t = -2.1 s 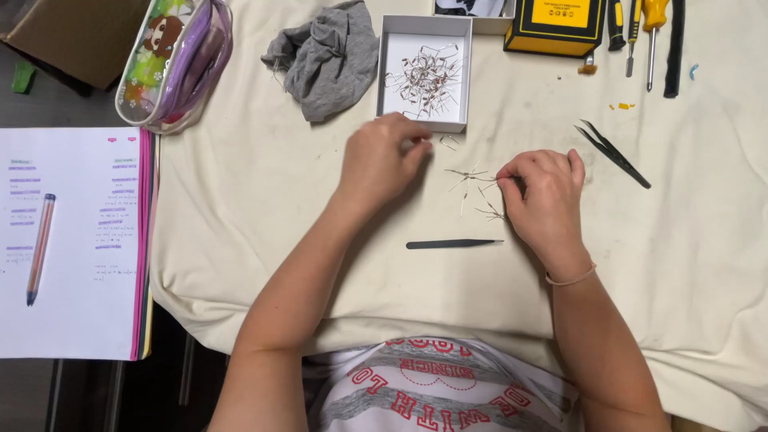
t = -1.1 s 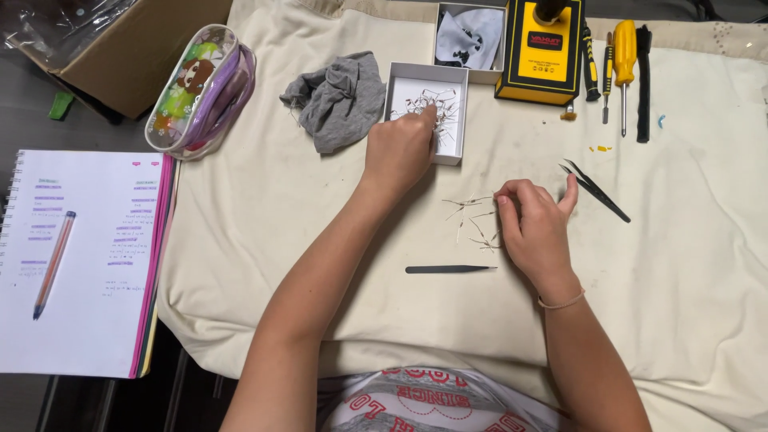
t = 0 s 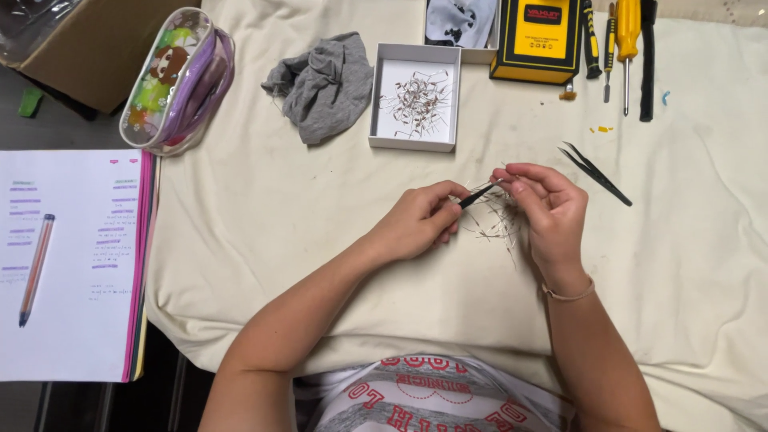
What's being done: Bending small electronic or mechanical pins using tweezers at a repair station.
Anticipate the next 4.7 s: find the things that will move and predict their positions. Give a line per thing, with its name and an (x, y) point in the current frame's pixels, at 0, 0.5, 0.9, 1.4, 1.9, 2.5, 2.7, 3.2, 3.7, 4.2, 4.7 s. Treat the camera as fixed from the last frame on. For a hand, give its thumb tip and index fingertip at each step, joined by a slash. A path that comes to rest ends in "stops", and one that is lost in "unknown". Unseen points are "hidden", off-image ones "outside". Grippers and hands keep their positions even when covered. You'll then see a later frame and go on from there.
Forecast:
straight black tweezers: (464, 202) (467, 198) (466, 201) (467, 202) (468, 202) (473, 209) (475, 210) (479, 211) (484, 221) (489, 230) (491, 232)
thin wire pin with brown bead: (497, 180) (494, 183) (496, 188) (494, 187) (495, 187) (504, 197) (505, 195) (508, 198) (505, 194) (520, 215) (523, 219)
left hand: (455, 208)/(470, 205) (459, 199)/(469, 210) (461, 203)/(467, 216) (462, 204)/(468, 218) (462, 204)/(469, 221) (468, 210)/(474, 229) (469, 212)/(475, 230) (473, 210)/(479, 229) (478, 222)/(483, 242) (484, 231)/(489, 252) (486, 232)/(490, 253)
right hand: (514, 184)/(510, 168) (499, 192)/(511, 155) (506, 189)/(530, 148) (498, 192)/(533, 143) (502, 192)/(536, 148) (523, 199)/(503, 190) (516, 208)/(503, 183) (512, 212)/(501, 187) (511, 204)/(510, 183) (506, 214)/(513, 208) (510, 215)/(513, 216)

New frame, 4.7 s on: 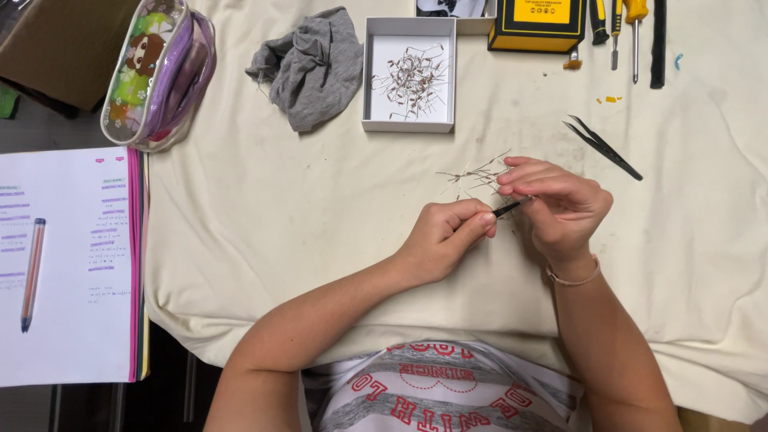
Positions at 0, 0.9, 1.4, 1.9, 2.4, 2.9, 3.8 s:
straight black tweezers: (496, 212) (481, 197) (490, 207) (491, 205) (490, 202) (490, 200) (475, 182)
thin wire pin with brown bead: (529, 198) (517, 186) (524, 189) (521, 186) (517, 180) (518, 179) (498, 157)
left hand: (490, 214)/(495, 235) (478, 200)/(478, 204) (485, 207)/(491, 220) (485, 203)/(493, 222) (483, 204)/(491, 222) (483, 204)/(492, 224) (471, 186)/(480, 201)
right hand: (515, 194)/(518, 195) (543, 180)/(504, 179) (533, 200)/(512, 181) (529, 201)/(503, 170) (512, 200)/(499, 177) (514, 196)/(495, 179) (509, 179)/(488, 145)

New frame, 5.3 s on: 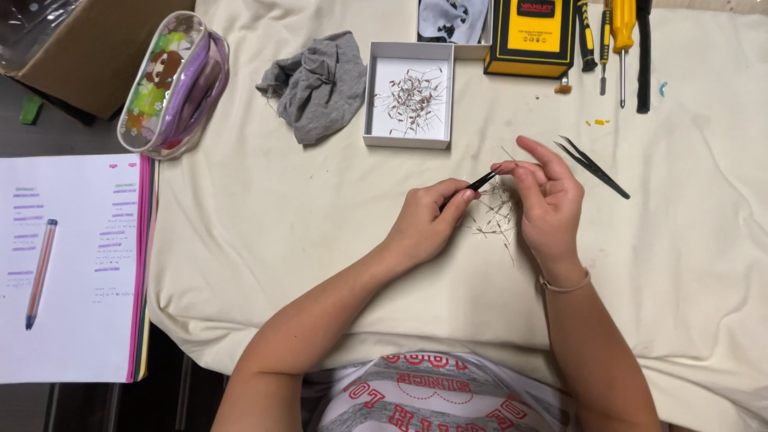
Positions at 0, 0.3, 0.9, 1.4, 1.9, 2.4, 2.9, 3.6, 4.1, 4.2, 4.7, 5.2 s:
straight black tweezers: (470, 188) (473, 194) (481, 202) (487, 205) (490, 206) (490, 208) (493, 209) (488, 201) (456, 169) (453, 166) (402, 96) (398, 79)
thin wire pin with brown bead: (505, 162) (500, 175) (503, 187) (511, 191) (513, 191) (512, 192) (520, 188) (515, 177) (476, 144) (472, 140) (417, 92) hidden
left hand: (467, 191)/(477, 196) (468, 196)/(477, 204) (477, 204)/(484, 222) (481, 208)/(488, 228) (486, 209)/(492, 230) (485, 212)/(494, 231) (488, 214)/(499, 228) (483, 204)/(495, 216) (452, 173)/(465, 186) (449, 171)/(462, 184) (369, 98)/(383, 97) (375, 78)/(372, 77)
right hand: (518, 171)/(521, 139) (506, 179)/(520, 144) (520, 187)/(500, 181) (510, 201)/(498, 184) (505, 208)/(499, 185) (508, 207)/(495, 188) (506, 214)/(491, 201) (504, 204)/(481, 187) (540, 165)/(538, 150) (493, 184)/(496, 167) (497, 184)/(494, 188) (504, 176)/(503, 181)

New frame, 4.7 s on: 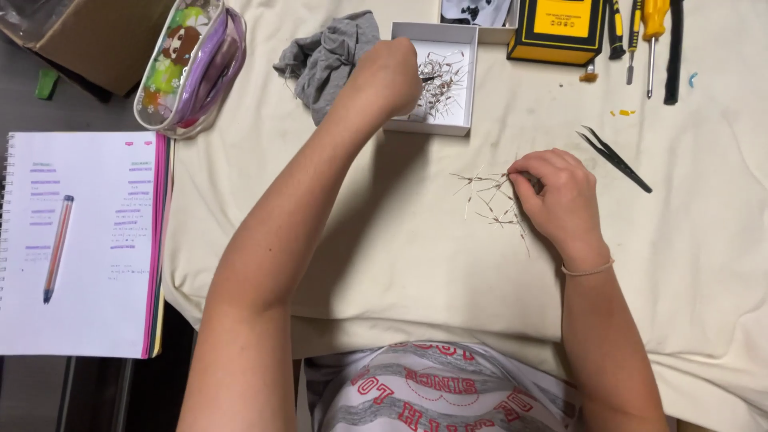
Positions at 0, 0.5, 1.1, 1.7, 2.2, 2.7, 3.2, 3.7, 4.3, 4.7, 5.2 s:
straight black tweezers: (424, 79) (421, 61) (475, 159) (492, 185) (495, 185) (500, 191) (508, 199) stops
thin wire pin with brown bead: hidden (515, 162) (535, 161) (526, 158) (520, 165) (523, 173) (534, 181) stops
left hand: (391, 80)/(404, 80) (398, 60)/(394, 58) (469, 165)/(483, 172) (488, 189)/(500, 197) (491, 191)/(500, 200) (496, 194)/(506, 208) (504, 202)/(514, 215) (505, 207)/(519, 213) (507, 209)/(519, 221) (509, 210)/(519, 221) (506, 207)/(514, 225)
right hand: (518, 173)/(515, 177) (526, 165)/(525, 170) (559, 154)/(559, 154) (536, 162)/(537, 160) (531, 168)/(527, 166) (553, 171)/(540, 160) (550, 200)/(533, 167) (530, 207)/(527, 175) (535, 198)/(528, 161) (536, 205)/(520, 173) (540, 196)/(514, 182)

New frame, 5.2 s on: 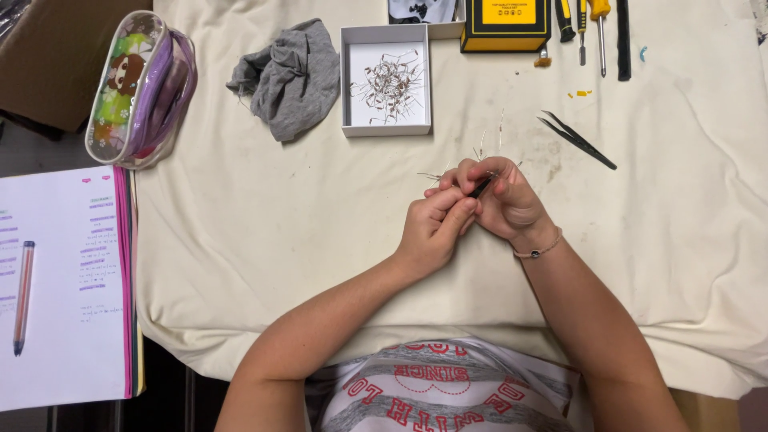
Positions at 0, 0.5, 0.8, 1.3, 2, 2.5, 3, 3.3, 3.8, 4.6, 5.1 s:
straight black tweezers: (474, 194) (471, 191) (472, 191) (446, 163) (374, 99) (421, 134) (438, 166) (449, 178) (454, 179) (462, 187) (472, 197)
thin wire pin with brown bead: (493, 174) (492, 168) (494, 168) (468, 134) (396, 83) hidden hidden hidden hidden hidden hidden
thin wire pin with brown bead: hidden hidden hidden hidden hidden hidden (478, 152) (478, 151) (475, 153) (480, 167) (493, 181)
left hand: (470, 199)/(480, 215) (469, 195)/(481, 210) (469, 196)/(483, 208) (444, 169)/(459, 175) (370, 103)/(368, 113) (419, 141)/(429, 137) (437, 168)/(446, 169) (448, 184)/(457, 185) (451, 184)/(460, 191) (457, 190)/(469, 207) (467, 200)/(476, 221)
right hand: (500, 184)/(474, 173) (495, 185)/(467, 176) (493, 184)/(470, 181) (517, 152)/(485, 138) (468, 176)/(465, 173) (470, 181)/(467, 178) (487, 155)/(483, 142) (492, 159)/(494, 138) (485, 162)/(484, 148) (501, 165)/(485, 154) (501, 187)/(489, 169)

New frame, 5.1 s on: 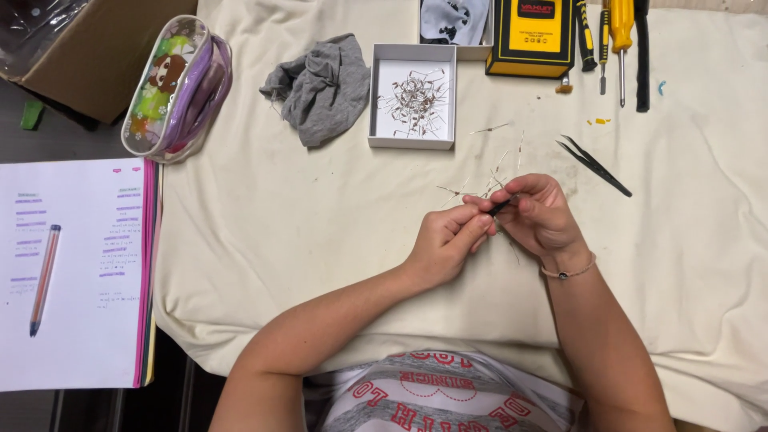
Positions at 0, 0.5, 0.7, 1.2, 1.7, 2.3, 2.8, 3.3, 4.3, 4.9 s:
straight black tweezers: (492, 212) (492, 212) (492, 210) (493, 210) (500, 226) (502, 233) (489, 211) (483, 203) (465, 211) (461, 227)
thin wire pin with brown bead: (514, 198) (512, 198) (511, 196) (510, 196) (524, 211) (529, 220) (507, 198) (507, 190) (517, 160) (480, 190)
left hand: (487, 215)/(494, 236) (487, 215)/(495, 235) (488, 214)/(495, 234) (487, 214)/(496, 236) (496, 229)/(503, 248) (499, 235)/(505, 255) (483, 214)/(493, 233) (477, 210)/(484, 216) (470, 215)/(469, 209) (472, 198)/(478, 186)
right hand: (520, 205)/(510, 186) (511, 209)/(508, 186) (509, 218)/(508, 186) (501, 211)/(507, 185) (514, 203)/(514, 199) (515, 215)/(515, 213) (533, 216)/(501, 188) (543, 187)/(490, 181) (526, 175)/(531, 152) (474, 189)/(481, 178)

